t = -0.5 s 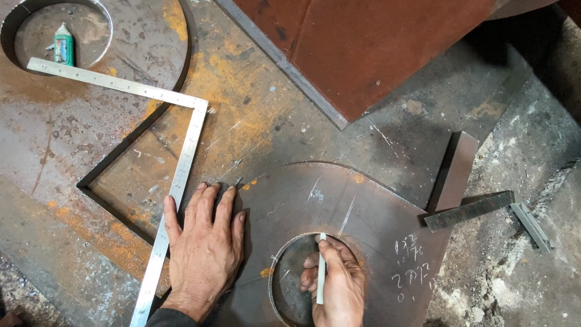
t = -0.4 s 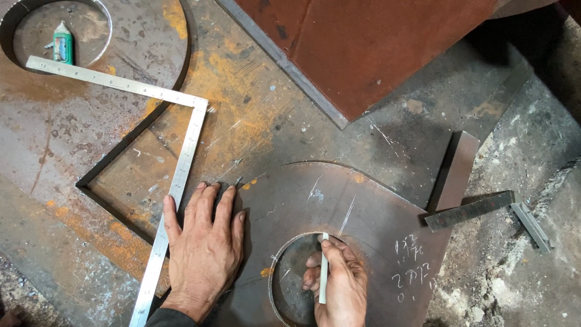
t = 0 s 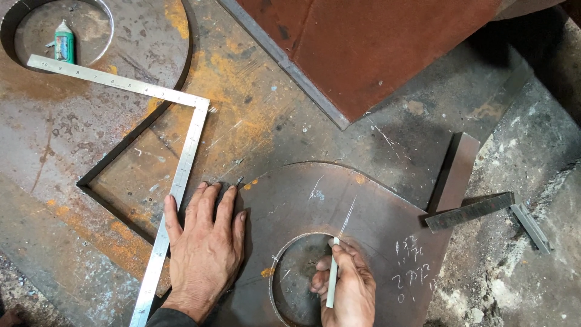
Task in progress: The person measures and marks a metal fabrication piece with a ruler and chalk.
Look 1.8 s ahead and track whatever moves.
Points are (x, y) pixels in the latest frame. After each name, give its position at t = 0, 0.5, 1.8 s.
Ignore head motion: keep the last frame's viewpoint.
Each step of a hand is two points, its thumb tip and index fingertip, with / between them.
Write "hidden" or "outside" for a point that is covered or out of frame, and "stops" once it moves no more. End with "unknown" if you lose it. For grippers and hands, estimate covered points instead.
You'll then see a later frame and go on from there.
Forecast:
white chalk stick: (333, 272) (325, 270) (300, 290)
right hand: (339, 249)/(333, 243) (331, 245)/(323, 241) (289, 264)/(285, 267)

